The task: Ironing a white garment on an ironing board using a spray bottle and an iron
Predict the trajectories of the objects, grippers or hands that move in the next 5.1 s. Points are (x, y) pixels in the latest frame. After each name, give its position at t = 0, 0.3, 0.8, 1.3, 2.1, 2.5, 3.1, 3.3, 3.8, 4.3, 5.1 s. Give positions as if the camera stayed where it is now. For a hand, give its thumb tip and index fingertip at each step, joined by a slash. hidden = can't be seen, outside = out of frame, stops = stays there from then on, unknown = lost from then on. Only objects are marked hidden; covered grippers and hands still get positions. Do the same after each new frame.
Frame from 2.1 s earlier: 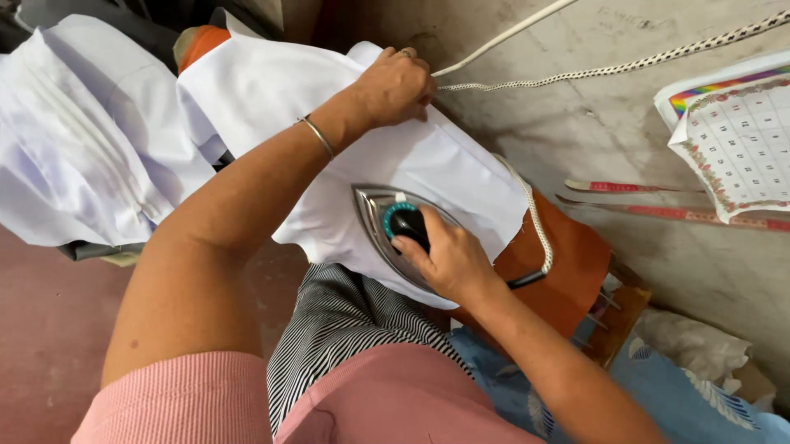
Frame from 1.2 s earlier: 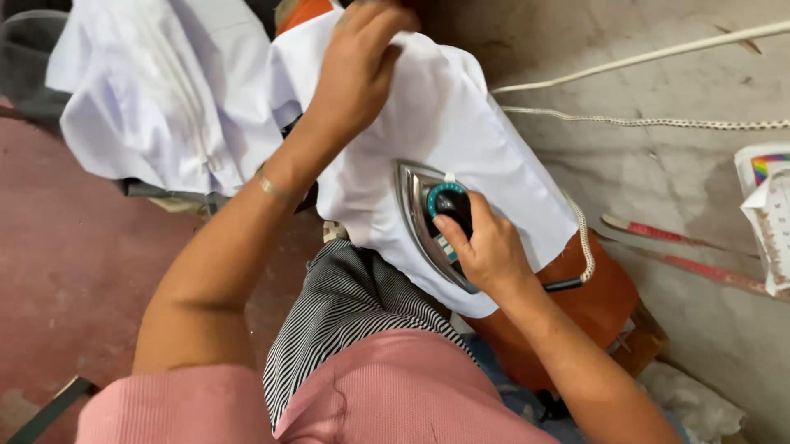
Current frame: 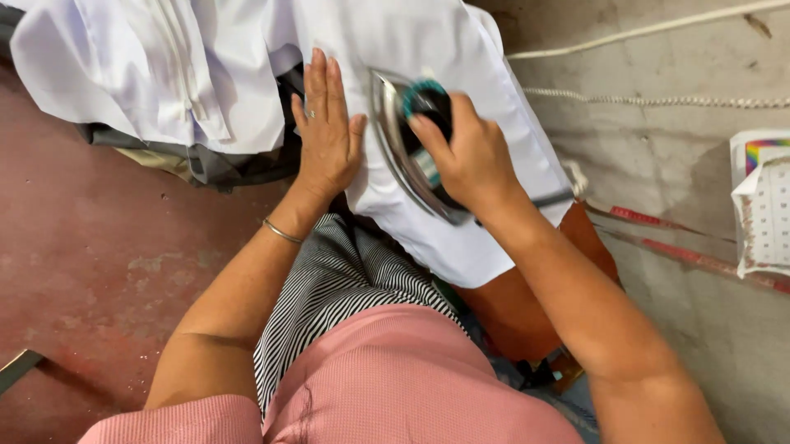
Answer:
steel iron with black handle and teal dial: (422, 146) (431, 176) (527, 277) (471, 229) (419, 170) (433, 172) (444, 192) (434, 182) (442, 179) (420, 144) (561, 298)
left hand: (362, 113)/(332, 62) (348, 120)/(356, 74) (430, 144)/(412, 93) (374, 140)/(371, 90) (352, 131)/(329, 79) (352, 137)/(328, 82) (358, 118)/(378, 70) (349, 122)/(372, 52) (350, 117)/(370, 31) (348, 112)/(361, 18) (367, 129)/(419, 67)
right hand: (417, 120)/(438, 110) (421, 149)/(444, 148) (532, 266)/(537, 242) (471, 211)/(483, 196) (408, 142)/(433, 133) (425, 146)/(451, 148) (444, 179)/(459, 160) (429, 168)/(451, 154) (442, 166)/(458, 156) (399, 128)/(427, 115) (580, 276)/(582, 275)

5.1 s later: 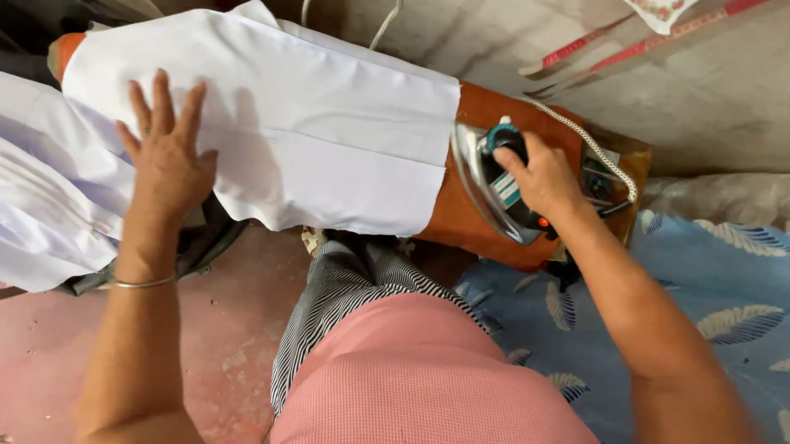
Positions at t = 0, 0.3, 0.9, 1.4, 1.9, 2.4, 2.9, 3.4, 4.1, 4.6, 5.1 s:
steel iron with black handle and teal dial: (504, 183) (546, 178) (527, 176) (362, 121) (445, 126) (634, 175) (513, 206) (395, 182) (354, 200) (363, 209) (567, 195)
white garment with patch pockets: (272, 123) (272, 123) (279, 128) (270, 135) (263, 124) (267, 126) (285, 133) (294, 118) stops
left hand: (211, 157)/(201, 82) (171, 167)/(122, 146) (228, 204)/(232, 211) (243, 213)/(248, 212) (205, 213)/(203, 216) (187, 204)/(141, 202) (396, 144)/(389, 97) (305, 143)/(276, 100) (257, 116)/(228, 75) (254, 115)/(226, 70) (242, 115)/(231, 109)
right hand: (499, 151)/(514, 148) (556, 129)/(563, 148) (532, 142)/(535, 129) (353, 101)/(373, 84) (405, 115)/(431, 108) (625, 140)/(632, 139) (506, 183)/(509, 168) (400, 166)/(415, 160) (358, 209)/(363, 179) (327, 260)/(338, 217) (518, 199)/(525, 184)

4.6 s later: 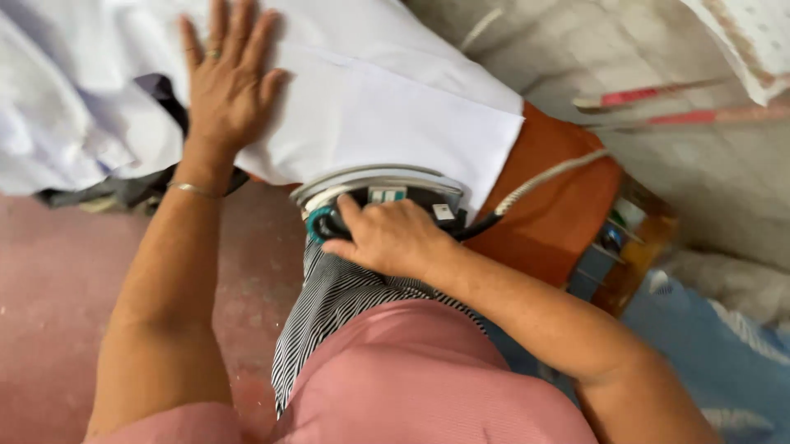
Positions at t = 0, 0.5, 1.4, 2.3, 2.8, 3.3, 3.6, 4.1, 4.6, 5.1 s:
steel iron with black handle and teal dial: (380, 207) (590, 252) (626, 268) (638, 273) (638, 273) (638, 273) (638, 273) (638, 273) (638, 273) (627, 266)
white garment with patch pockets: (333, 74) (333, 74) (316, 92) (303, 74) (302, 338) (358, 215) (361, 135) (357, 113) (347, 108) (363, 137)
left hand: (289, 71)/(270, 11) (275, 67)/(265, 57) (217, 111)/(225, 108) (140, 67)/(143, 64) outside outside outside (365, 145)/(359, 86) (233, 16)/outside (457, 179)/(465, 140)
right hand: (325, 248)/(349, 204) (542, 239)/(552, 223) (665, 240)/(650, 248) (499, 178)/(490, 170) unknown

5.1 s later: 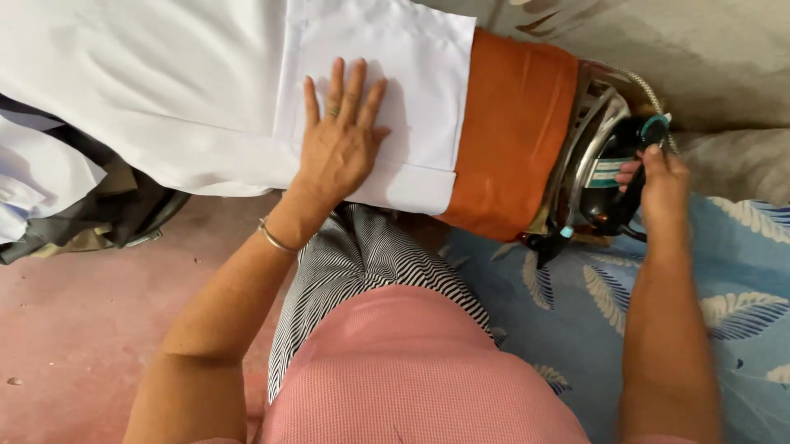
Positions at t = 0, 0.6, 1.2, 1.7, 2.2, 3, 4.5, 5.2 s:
white garment with patch pockets: (253, 86) (253, 86) (253, 86) (253, 86) (253, 86) (253, 86) (229, 109) (167, 101)
red spray bottle with black trigger: (544, 244) (544, 244) (553, 269) (524, 268) (501, 268) (429, 261) (383, 171) (324, 190)
left hand: (388, 126)/(381, 80) (432, 186)/(413, 115) (434, 228)/(448, 183) (418, 231)/(440, 197) (389, 241)/(415, 210) (228, 139)/(176, 101) (250, 63)/outside (299, 129)/(285, 68)
right hand: (653, 147)/(635, 153) (512, 252)/(520, 250) (557, 283)/(567, 292) (487, 241)/(478, 216) (457, 242)/(447, 226) (411, 234)/(399, 220) (385, 133)/(382, 119) (350, 153)/(347, 115)

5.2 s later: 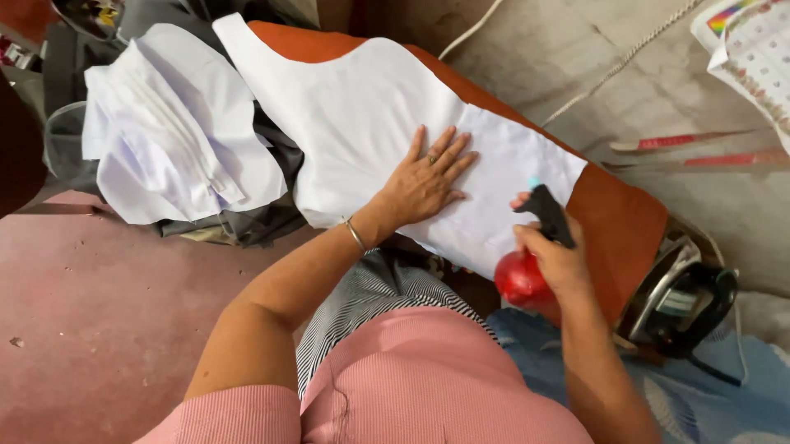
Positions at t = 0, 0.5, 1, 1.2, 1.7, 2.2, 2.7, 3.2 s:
white garment with patch pockets: (401, 154) (415, 144) (426, 140) stops
red spray bottle with black trigger: (531, 254) (554, 352) (546, 347) (533, 328) (534, 319) (489, 309) (483, 316) (505, 357)
left hand: (468, 196)/(476, 152) (511, 129)/(507, 88) (517, 157)/(517, 114) (504, 190)/(520, 147) (503, 239)/(523, 171) (495, 198)/(500, 140) (506, 170)/(506, 117) (514, 172)/(508, 114)
right hand: (516, 227)/(523, 199) (545, 328)/(550, 303) (533, 323)/(535, 299) (514, 298)/(518, 273) (525, 283)/(527, 268) (471, 283)/(470, 263) (460, 304)/(457, 273) (497, 338)/(504, 315)

